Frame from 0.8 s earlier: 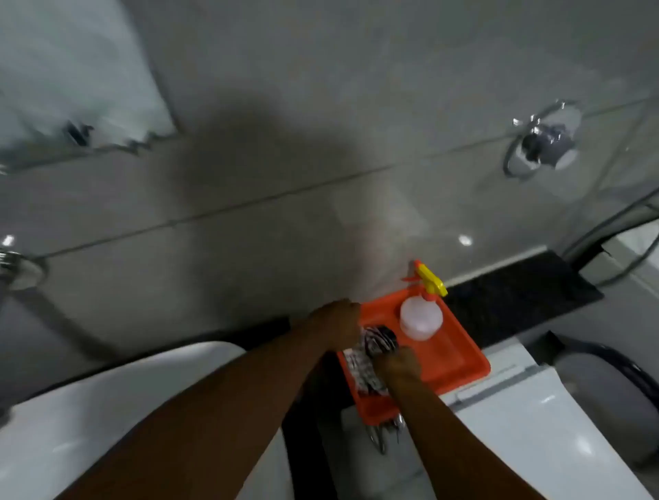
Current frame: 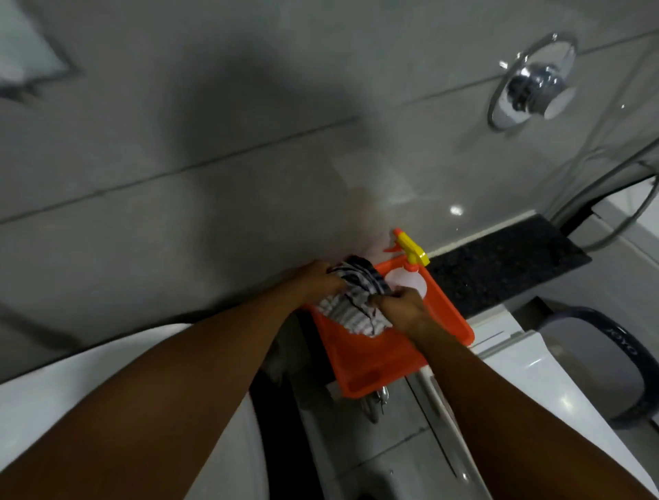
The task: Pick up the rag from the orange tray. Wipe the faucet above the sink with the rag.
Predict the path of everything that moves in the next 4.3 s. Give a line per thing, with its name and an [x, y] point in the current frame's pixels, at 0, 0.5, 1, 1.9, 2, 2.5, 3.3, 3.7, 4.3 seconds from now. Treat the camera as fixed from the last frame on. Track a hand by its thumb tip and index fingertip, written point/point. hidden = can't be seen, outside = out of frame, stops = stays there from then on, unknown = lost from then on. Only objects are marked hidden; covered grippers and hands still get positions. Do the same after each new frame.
black and white checked rag: [355, 297] [67, 240] outside outside outside outside outside outside outside
left hand: [345, 290]/[344, 282] [23, 204]/[23, 212] outside outside outside outside outside outside outside
right hand: [367, 303]/[372, 302] [68, 213]/[90, 192] outside [28, 215]/outside [31, 219]/outside [25, 218]/outside [27, 218]/outside [29, 219]/outside [35, 227]/[5, 154]

